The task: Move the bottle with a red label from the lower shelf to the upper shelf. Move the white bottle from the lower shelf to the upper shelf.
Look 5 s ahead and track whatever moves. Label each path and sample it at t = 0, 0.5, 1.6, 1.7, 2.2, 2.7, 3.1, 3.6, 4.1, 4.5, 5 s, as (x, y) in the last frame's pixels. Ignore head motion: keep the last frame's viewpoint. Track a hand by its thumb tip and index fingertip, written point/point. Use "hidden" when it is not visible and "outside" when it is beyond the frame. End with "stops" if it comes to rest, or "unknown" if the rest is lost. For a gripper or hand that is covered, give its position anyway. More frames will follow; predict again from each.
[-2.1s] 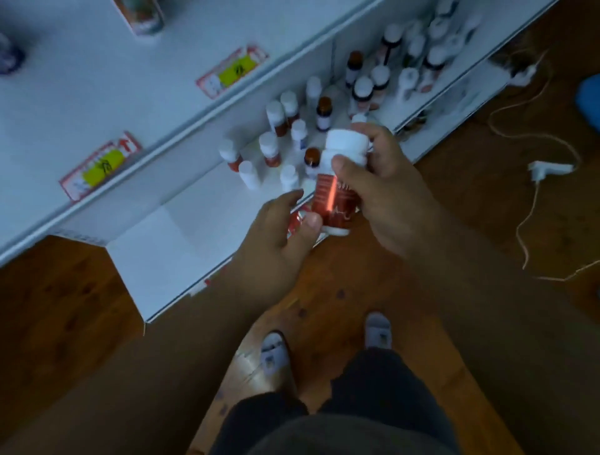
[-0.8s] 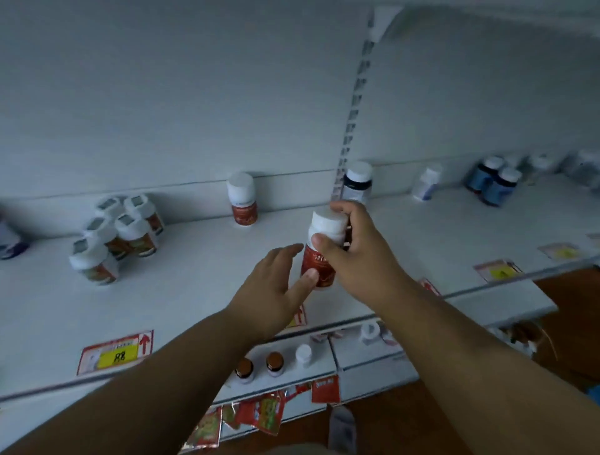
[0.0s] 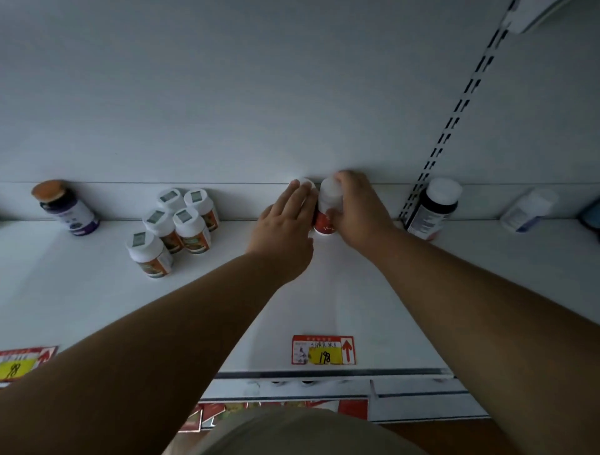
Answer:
white bottle with blue label: (217, 343) (217, 343) (217, 343) (217, 343) (213, 345) (197, 384) outside outside outside outside outside
left hand: (314, 234)/(311, 183) (306, 247)/(302, 193) outside/(139, 428) (143, 453)/(159, 411) (192, 372)/(195, 347) (178, 380)/(185, 363) outside outside outside outside outside/(585, 214)
right hand: (329, 212)/(337, 181) (329, 226)/(346, 191) (111, 451)/(132, 422) (142, 432)/(156, 411) (203, 355)/(219, 333) (203, 373)/(208, 363) outside outside outside outside outside

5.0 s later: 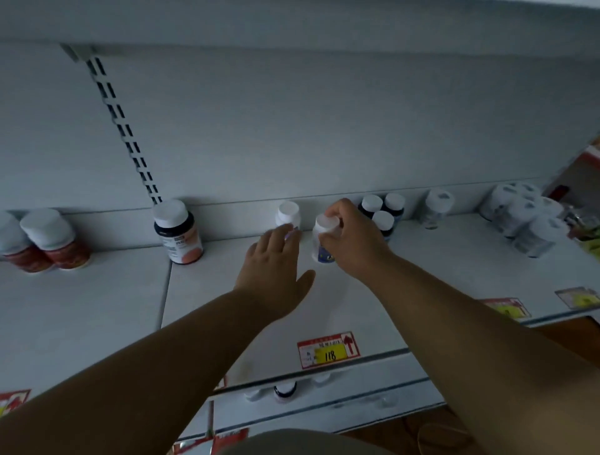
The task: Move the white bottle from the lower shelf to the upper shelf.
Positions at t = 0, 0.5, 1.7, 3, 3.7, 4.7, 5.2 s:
white bottle with blue label: (325, 238) (307, 224) (314, 212) stops
white bottle with blue label: hidden hidden hidden (45, 446) outside (345, 321) (294, 248)
left hand: (315, 268)/(298, 225) (298, 249)/(292, 203) outside outside outside (351, 372)/(329, 325) (304, 273)/(275, 245)
right hand: (325, 232)/(327, 216) (319, 219)/(318, 209) outside outside/(20, 442) outside (329, 311)/(360, 284) (285, 251)/(297, 227)

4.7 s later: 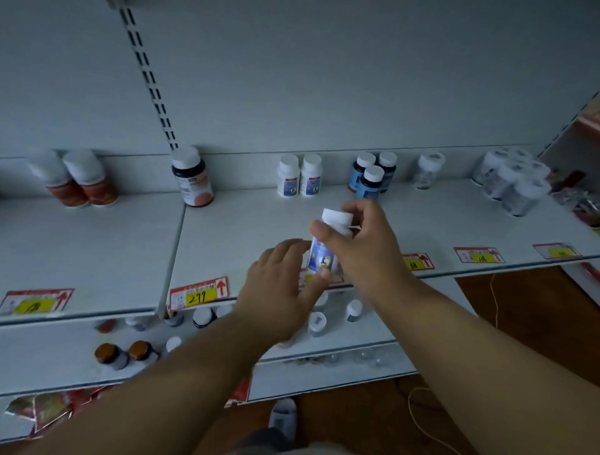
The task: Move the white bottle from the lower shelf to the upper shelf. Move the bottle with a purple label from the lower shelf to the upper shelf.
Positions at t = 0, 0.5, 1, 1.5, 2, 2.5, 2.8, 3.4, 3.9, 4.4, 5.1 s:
white bottle with blue label: (328, 242) (293, 198) (288, 189) (287, 195) stops
dark bottle with purple label and copper cap: (112, 356) (112, 356) (112, 356) (112, 356) (112, 356) (112, 356) (109, 355) outside outside outside outside
left hand: (327, 268)/(315, 245) (300, 217)/(276, 194) (289, 211)/(264, 189) (194, 326)/(176, 294) outside (62, 409)/(45, 384) (98, 385)/(85, 362) outside outside outside outside
right hand: (311, 221)/(340, 205) (284, 195)/(295, 175) (280, 198)/(295, 175) (190, 275)/(201, 246) outside (73, 389)/(84, 358) (104, 367)/(108, 341) outside outside outside outside

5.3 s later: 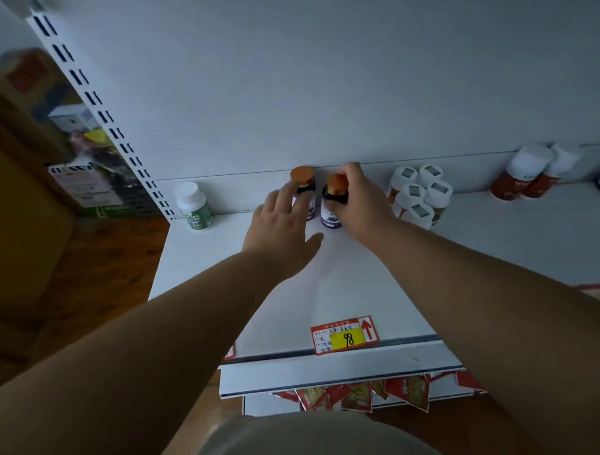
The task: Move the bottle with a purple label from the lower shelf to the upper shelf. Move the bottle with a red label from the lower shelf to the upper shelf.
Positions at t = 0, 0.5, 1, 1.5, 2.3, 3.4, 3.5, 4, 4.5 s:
dark bottle with purple label and copper cap: (334, 201) (326, 191) stops
white bottle with red label: (395, 312) (395, 312) (395, 312) (395, 312) (364, 291) outside outside outside outside
left hand: (322, 231)/(309, 185) (312, 226)/(305, 168) (387, 328)/(387, 279) (441, 424)/(439, 374) (360, 322)/(364, 301) outside outside outside outside
right hand: (325, 201)/(337, 177) (325, 194)/(335, 166) (422, 288)/(427, 251) (474, 408)/(476, 386) (361, 304)/(366, 285) outside outside outside outside

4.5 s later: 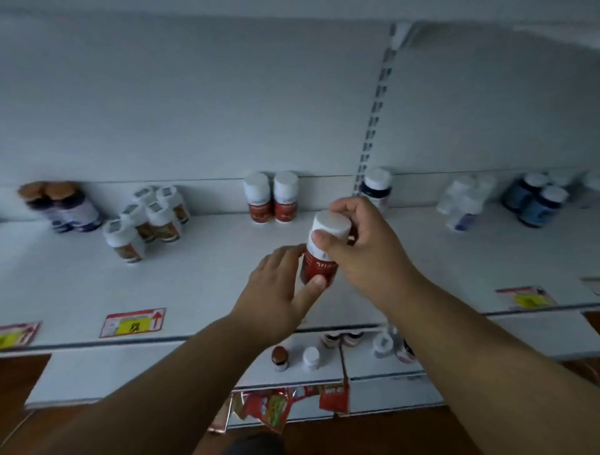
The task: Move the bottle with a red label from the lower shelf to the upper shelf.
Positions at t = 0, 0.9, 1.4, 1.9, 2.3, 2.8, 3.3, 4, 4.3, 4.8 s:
white bottle with red label: (324, 250) (260, 217) stops
white bottle with red label: (228, 328) (228, 328) (228, 328) (228, 328) (228, 328) (226, 328) (211, 366) outside (246, 352) (291, 232)
left hand: (324, 273)/(313, 246) (265, 246)/(248, 223) (222, 292)/(204, 254) (136, 396)/(145, 346) (126, 424)/(146, 381) (195, 365)/(200, 340) (182, 369)/(192, 349) outside/(198, 439) (173, 395)/(217, 344) (276, 269)/(272, 227)
right hand: (312, 231)/(328, 207) (246, 214)/(259, 196) (224, 252)/(243, 229) (140, 346)/(159, 306) (131, 397)/(151, 374) (210, 339)/(226, 315) (205, 359)/(220, 347) outside/(252, 437) (231, 334)/(271, 304) (276, 233)/(299, 199)

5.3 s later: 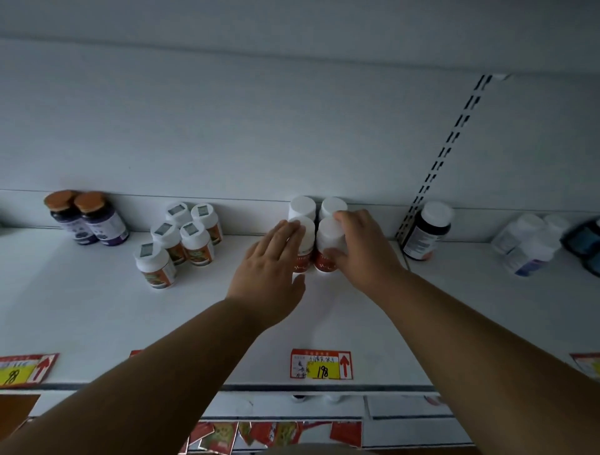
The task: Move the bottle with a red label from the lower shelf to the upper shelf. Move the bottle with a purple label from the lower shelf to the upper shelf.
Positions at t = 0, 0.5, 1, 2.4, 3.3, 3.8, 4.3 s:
dark bottle with purple label and copper cap: (298, 390) (298, 390) (298, 390) (282, 401) outside outside outside
left hand: (305, 275)/(299, 225) (284, 311)/(285, 260) outside/(225, 423) (262, 398)/(272, 383) outside outside (43, 267)/(57, 241)
right hand: (328, 252)/(336, 218) (307, 284)/(333, 250) (212, 423)/(242, 382) (280, 395)/(296, 382) outside outside outside/(23, 208)

